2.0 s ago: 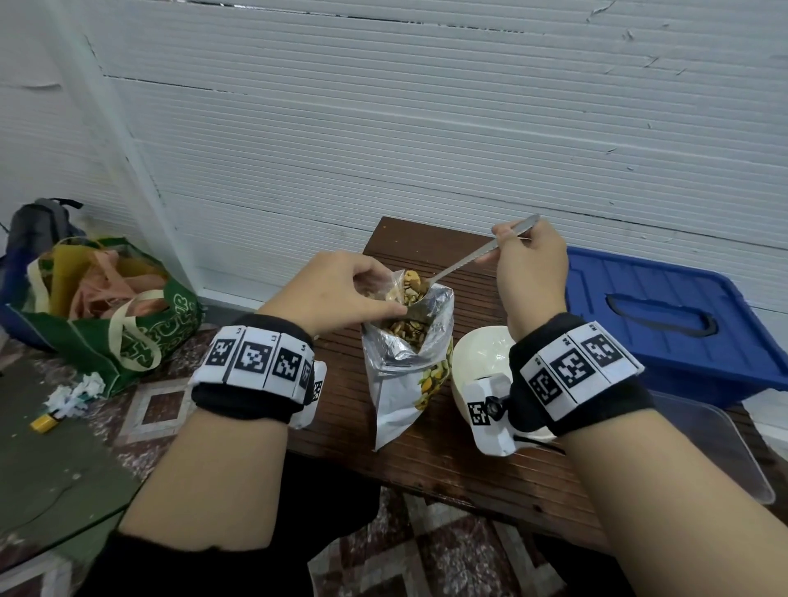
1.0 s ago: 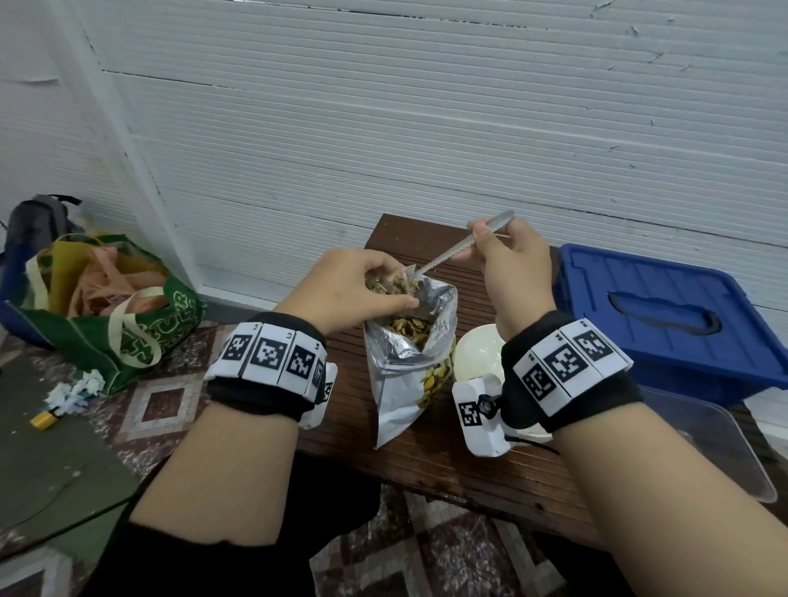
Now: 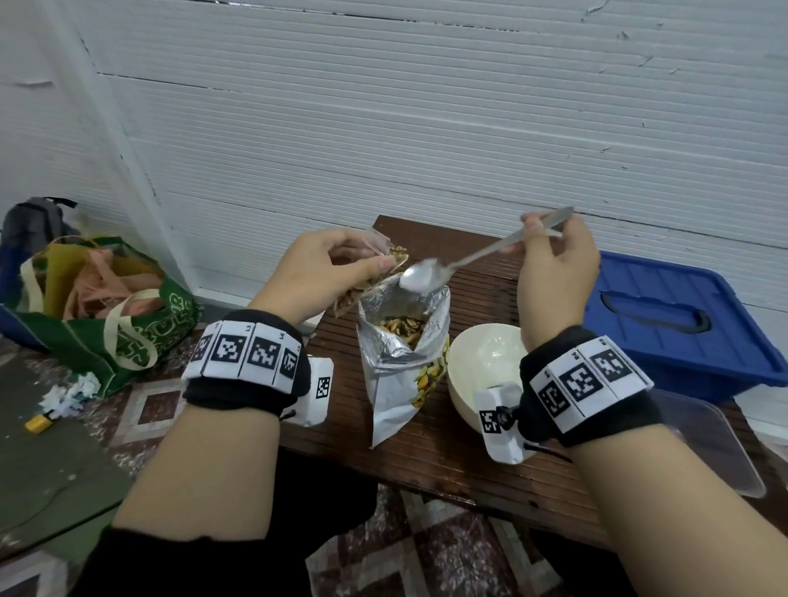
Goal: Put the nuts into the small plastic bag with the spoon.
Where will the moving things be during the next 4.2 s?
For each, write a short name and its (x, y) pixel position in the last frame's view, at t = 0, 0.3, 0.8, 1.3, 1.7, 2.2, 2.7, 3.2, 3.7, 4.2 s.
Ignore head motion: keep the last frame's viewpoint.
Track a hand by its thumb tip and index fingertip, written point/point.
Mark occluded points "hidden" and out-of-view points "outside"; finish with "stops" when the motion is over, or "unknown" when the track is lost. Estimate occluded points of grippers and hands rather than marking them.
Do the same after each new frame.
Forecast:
metal spoon: (485, 252) (438, 298) (444, 290) stops
small clear plastic bag: (369, 270) (390, 259) (426, 262) (513, 283) (546, 325) (639, 405) (607, 430) hidden hidden hidden
left hand: (401, 267)/(392, 260) (409, 246)/(406, 230) (441, 248)/(449, 230) (502, 310)/(503, 246) (555, 346)/(547, 310) (543, 365)/(530, 331) (538, 367)/(528, 342) (527, 363)/(523, 341) (538, 351)/(536, 360) (520, 337)/(512, 335)
right hand: (534, 215)/(523, 219) (456, 272)/(453, 278) (462, 225)/(460, 256) (538, 247)/(529, 268) (547, 297)/(550, 308) (659, 379)/(654, 391) (605, 413)/(612, 425) (524, 425)/(524, 405) (548, 369)/(546, 376) (542, 350)/(562, 326)

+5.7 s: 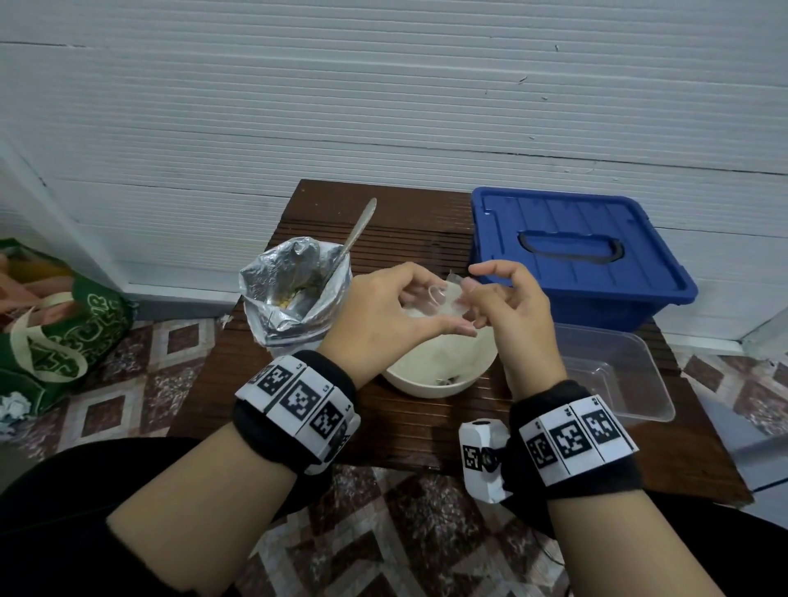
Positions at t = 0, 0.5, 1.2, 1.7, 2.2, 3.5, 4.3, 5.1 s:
metal spoon: (346, 246) (346, 246) (323, 251) (344, 260) (371, 243) (343, 193) (331, 253) (364, 247)
small clear plastic bag: (440, 302) (304, 186) (263, 227) (265, 228) (253, 230) (277, 246) (248, 237) (238, 234)
left hand: (475, 334)/(446, 294) (367, 195)/(330, 167) (314, 233)/(283, 231) (316, 236)/(282, 233) (300, 249)/(272, 231) (324, 248)/(296, 243) (297, 238)/(278, 244) (287, 250)/(267, 247)
right hand: (465, 285)/(469, 274) (400, 220)/(400, 212) (328, 204)/(322, 219) (358, 221)/(341, 241) (425, 194)/(401, 207) (390, 139)/(365, 150) (350, 203)/(335, 215) (424, 186)/(397, 200)

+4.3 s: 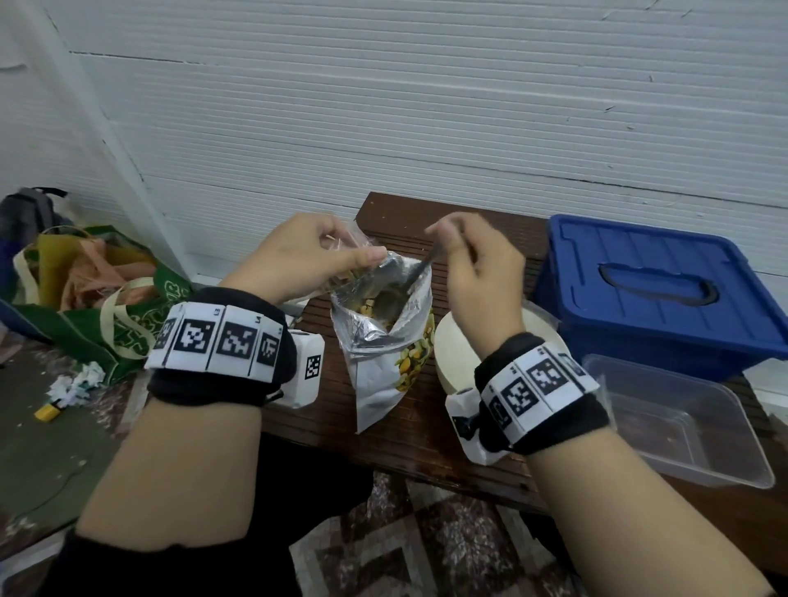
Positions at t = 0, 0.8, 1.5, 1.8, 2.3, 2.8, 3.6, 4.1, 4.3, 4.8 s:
metal spoon: (419, 270) (447, 266) (443, 236) (433, 237) (447, 200) (420, 267) (448, 266) (461, 231) (444, 237) (428, 225)
small clear plastic bag: (346, 249) (338, 244) (361, 266) (373, 269) (360, 261) (341, 242) (338, 251) (356, 268) (366, 272) (373, 266)
left hand: (396, 254)/(368, 256) (383, 264)/(359, 259) (416, 301)/(388, 272) (425, 300)/(396, 269) (399, 254)/(373, 252) (381, 238)/(363, 238) (383, 255)/(371, 253) (401, 290)/(379, 278) (404, 295)/(378, 281) (414, 287)/(392, 259)
right hand: (447, 225)/(428, 235) (517, 213)/(488, 224) (508, 186)/(479, 199) (493, 184)/(464, 199) (520, 153)/(491, 163) (456, 216)/(435, 228) (513, 216)/(486, 230) (537, 178)/(505, 192) (512, 180)/(483, 194) (481, 168)/(454, 184)

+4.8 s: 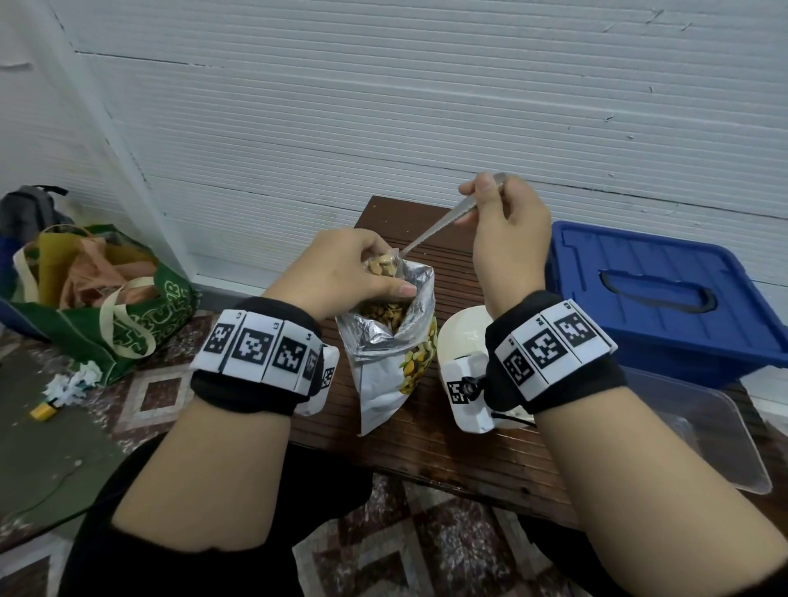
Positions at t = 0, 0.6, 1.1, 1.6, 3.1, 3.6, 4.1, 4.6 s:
metal spoon: (433, 230) (472, 230) (424, 279) stops
small clear plastic bag: (379, 270) (346, 259) (384, 255) (402, 261) (657, 413) (626, 431) (637, 421) (637, 421)
left hand: (419, 292)/(398, 263) (389, 259)/(368, 259) (414, 234)/(413, 219) (435, 238)/(433, 210) (554, 359)/(537, 333) (531, 346)/(519, 328) (523, 335)/(517, 325) (524, 334)/(517, 323)
right hand: (487, 176)/(461, 191) (546, 183)/(515, 194) (444, 228)/(449, 239) (441, 214)/(436, 239) (686, 377)/(676, 376) (653, 377)/(652, 383) (483, 400)/(494, 363) (504, 370)/(498, 376)

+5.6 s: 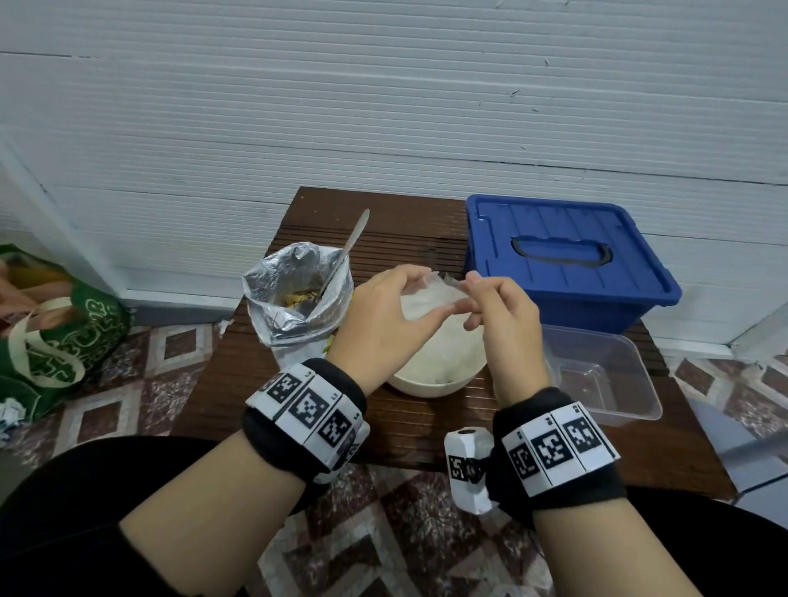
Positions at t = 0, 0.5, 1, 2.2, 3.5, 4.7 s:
metal spoon: (341, 257) (341, 257) (337, 266) (374, 242) (331, 205) (352, 261)
small clear plastic bag: (433, 295) (329, 196) (275, 232) (245, 248) (275, 247) (249, 253)
left hand: (456, 307)/(434, 271) (367, 205)/(332, 169) (306, 231)/(281, 224) (274, 272)/(261, 235) (308, 256)/(295, 242) (288, 258)/(276, 242)
right hand: (473, 276)/(460, 293) (408, 232)/(402, 236) (333, 223)/(330, 245) (422, 189)/(395, 212) (353, 150)/(335, 177) (374, 203)/(356, 236)

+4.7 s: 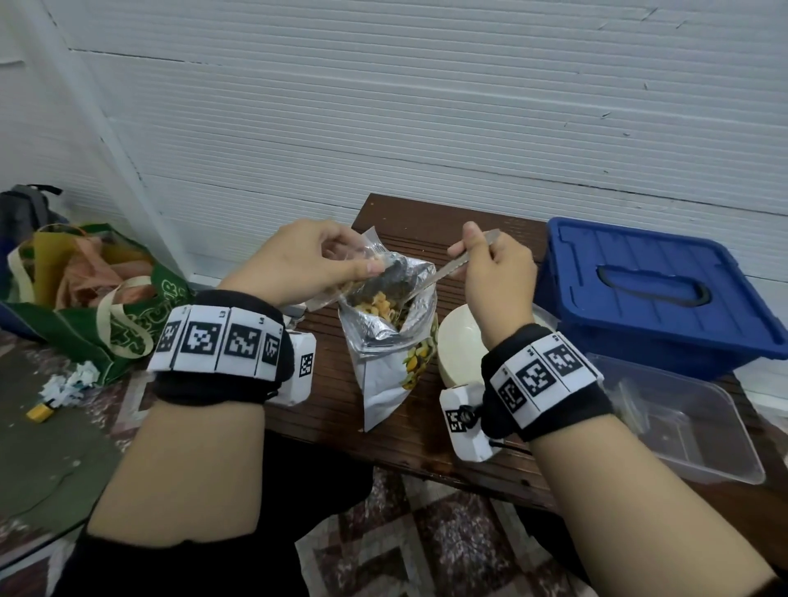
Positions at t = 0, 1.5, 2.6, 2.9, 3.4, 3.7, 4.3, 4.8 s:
metal spoon: (437, 276) (455, 209) (428, 287) (452, 272) (473, 233) (445, 249) (435, 249) (457, 206)
small clear plastic bag: (355, 261) (377, 256) (354, 264) (349, 266) (363, 269) (374, 277) (382, 276) (369, 258)
left hand: (392, 270)/(377, 252) (399, 269)/(384, 258) (388, 276)/(380, 261) (382, 275)/(373, 264) (387, 286)/(377, 269) (395, 301)/(381, 276) (417, 297)/(396, 275) (394, 259)/(377, 249)
right hand: (472, 223)/(451, 254) (506, 157)/(483, 185) (448, 234)/(434, 269) (504, 217)/(474, 246) (535, 172)/(503, 202) (495, 192)/(465, 222) (479, 194)/(452, 221) (516, 155)/(490, 180)

